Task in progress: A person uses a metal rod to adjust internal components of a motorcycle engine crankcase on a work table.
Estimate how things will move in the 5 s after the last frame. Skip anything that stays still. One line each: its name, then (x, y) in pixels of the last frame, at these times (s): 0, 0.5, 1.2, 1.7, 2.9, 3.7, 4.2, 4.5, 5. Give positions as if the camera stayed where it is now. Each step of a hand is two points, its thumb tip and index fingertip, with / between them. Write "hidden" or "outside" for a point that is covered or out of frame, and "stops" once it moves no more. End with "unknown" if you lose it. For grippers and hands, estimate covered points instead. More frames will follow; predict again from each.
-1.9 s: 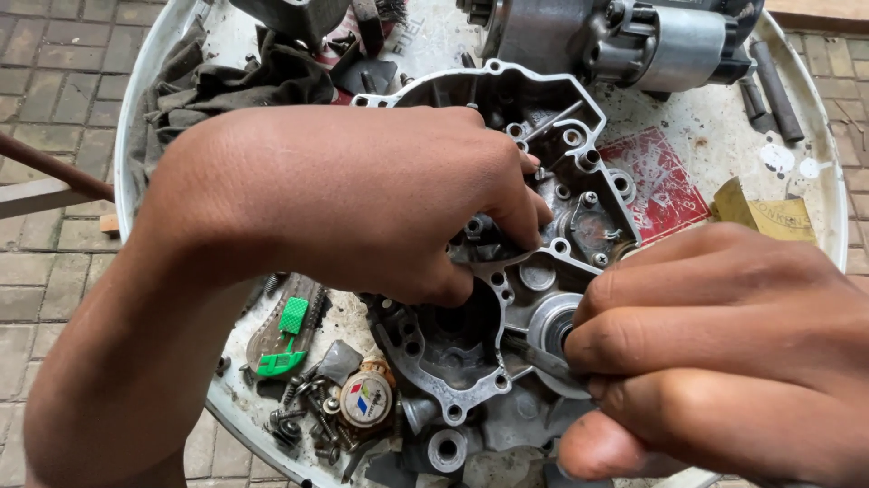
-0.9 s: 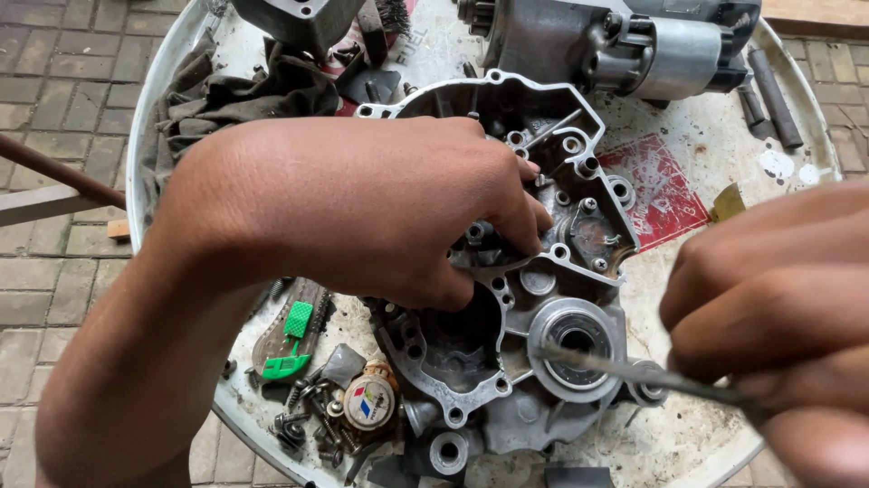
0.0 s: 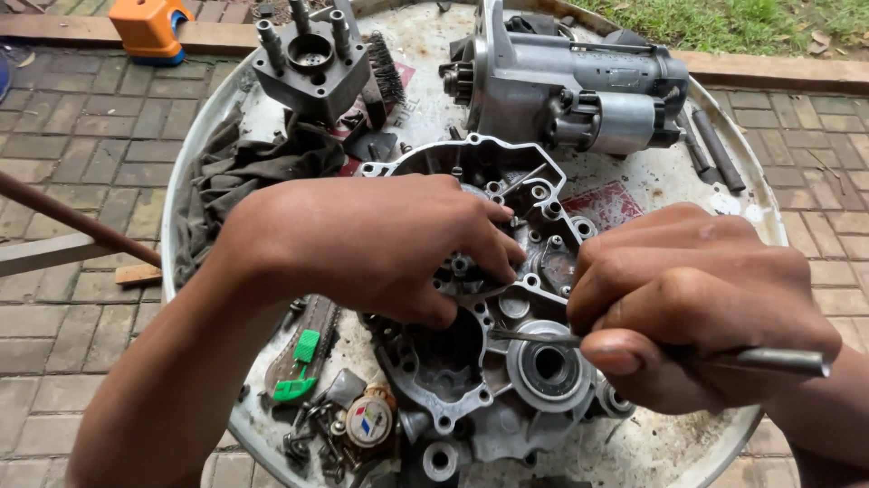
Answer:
thin metal rod: (665, 351) (694, 378) (636, 370) (609, 376) (576, 263) (574, 330) (594, 393) (592, 436) (497, 370)
left hand: (446, 325)/(513, 283) (442, 323)/(512, 280) (444, 324)/(510, 284) (447, 325)/(513, 281) (443, 306)/(501, 294) (440, 307)/(510, 284) (437, 311)/(504, 285) (437, 307)/(492, 294) (439, 301)/(498, 295)
right hand: (597, 341)/(614, 337) (628, 388)/(626, 365) (550, 387)/(603, 378) (500, 364)/(569, 380) (528, 299)/(523, 285) (513, 358)/(513, 338) (562, 363)/(517, 380) (554, 407)/(521, 404) (497, 412)/(524, 402)

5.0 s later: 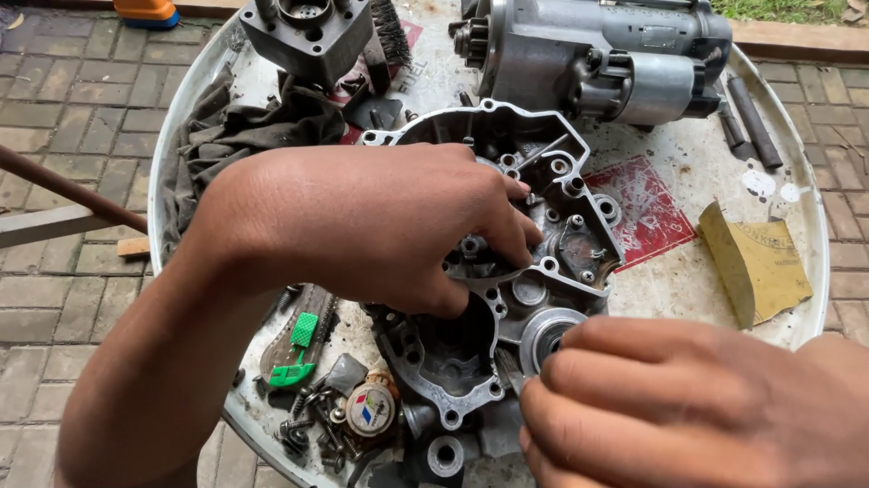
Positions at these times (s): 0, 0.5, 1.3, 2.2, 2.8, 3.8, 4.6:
thin metal rod: (513, 374) (514, 386) (656, 479) (666, 457) (642, 440) (647, 447) (638, 404)
left hand: (446, 292)/(512, 285) (447, 293)/(509, 286) (452, 301)/(514, 286) (453, 305)/(509, 294) (446, 301)/(514, 289) (451, 297)/(518, 282) (450, 303)/(479, 297)
right hand: (513, 424)/(542, 412) (600, 405)/(553, 401) (581, 419)/(584, 421) (576, 394)/(588, 396) (541, 427)/(565, 420) (530, 433)/(602, 425) (516, 395)/(552, 389)

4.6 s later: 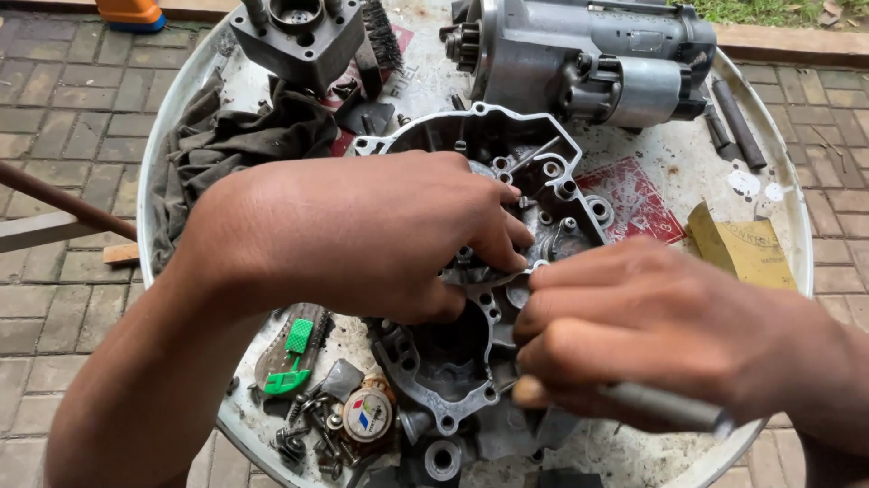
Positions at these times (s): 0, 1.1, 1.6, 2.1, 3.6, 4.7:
thin metal rod: (631, 396) (645, 418) (630, 413) (644, 440) hidden (600, 304)
left hand: (445, 303)/(473, 296) (448, 295)/(497, 287) (443, 292)/(482, 300) (449, 289)/(492, 290) (448, 299)/(517, 283) (460, 299)/(489, 290)
right hand: (512, 391)/(548, 384) (527, 417)/(580, 403) (508, 401)/(546, 380) (530, 431)/(588, 414) (555, 405)/(603, 388) (525, 347)/(566, 346)

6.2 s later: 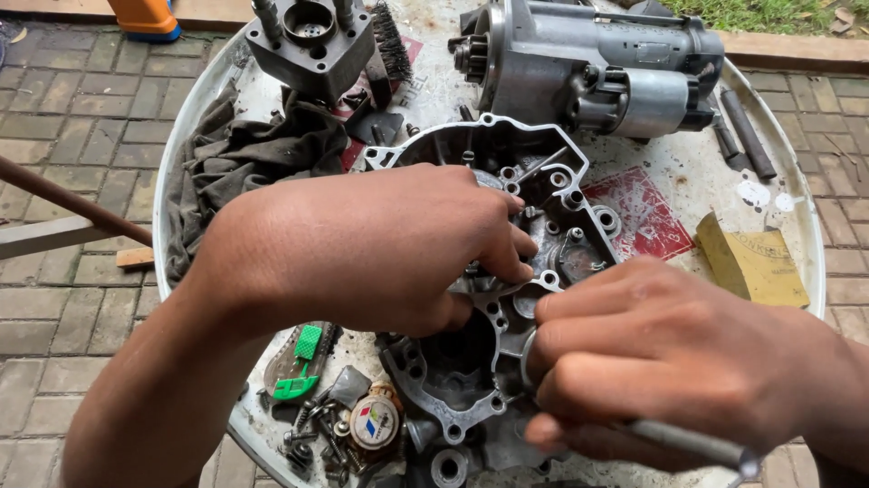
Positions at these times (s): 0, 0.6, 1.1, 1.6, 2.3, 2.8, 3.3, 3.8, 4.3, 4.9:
thin metal rod: (649, 431) (643, 421) (640, 432) (633, 415) (629, 406) (626, 400) (657, 395) (654, 395) (651, 396) (646, 368)
left hand: (450, 307)/(475, 304) (455, 321)/(484, 294) (467, 338)/(570, 263) (465, 305)/(533, 237) (444, 336)/(523, 233) (446, 345)/(524, 233) (447, 340)/(528, 231) (450, 338)/(532, 227) (447, 340)/(531, 230) (447, 338)/(539, 227)
right hand: (522, 430)/(580, 425) (518, 426)/(576, 399) (519, 425)/(568, 390) (556, 371)/(539, 375) (547, 355)/(558, 371) (560, 382)/(560, 387) (621, 374)/(557, 387) (575, 374)/(552, 373) (552, 402)/(564, 399) (549, 377)/(556, 370)

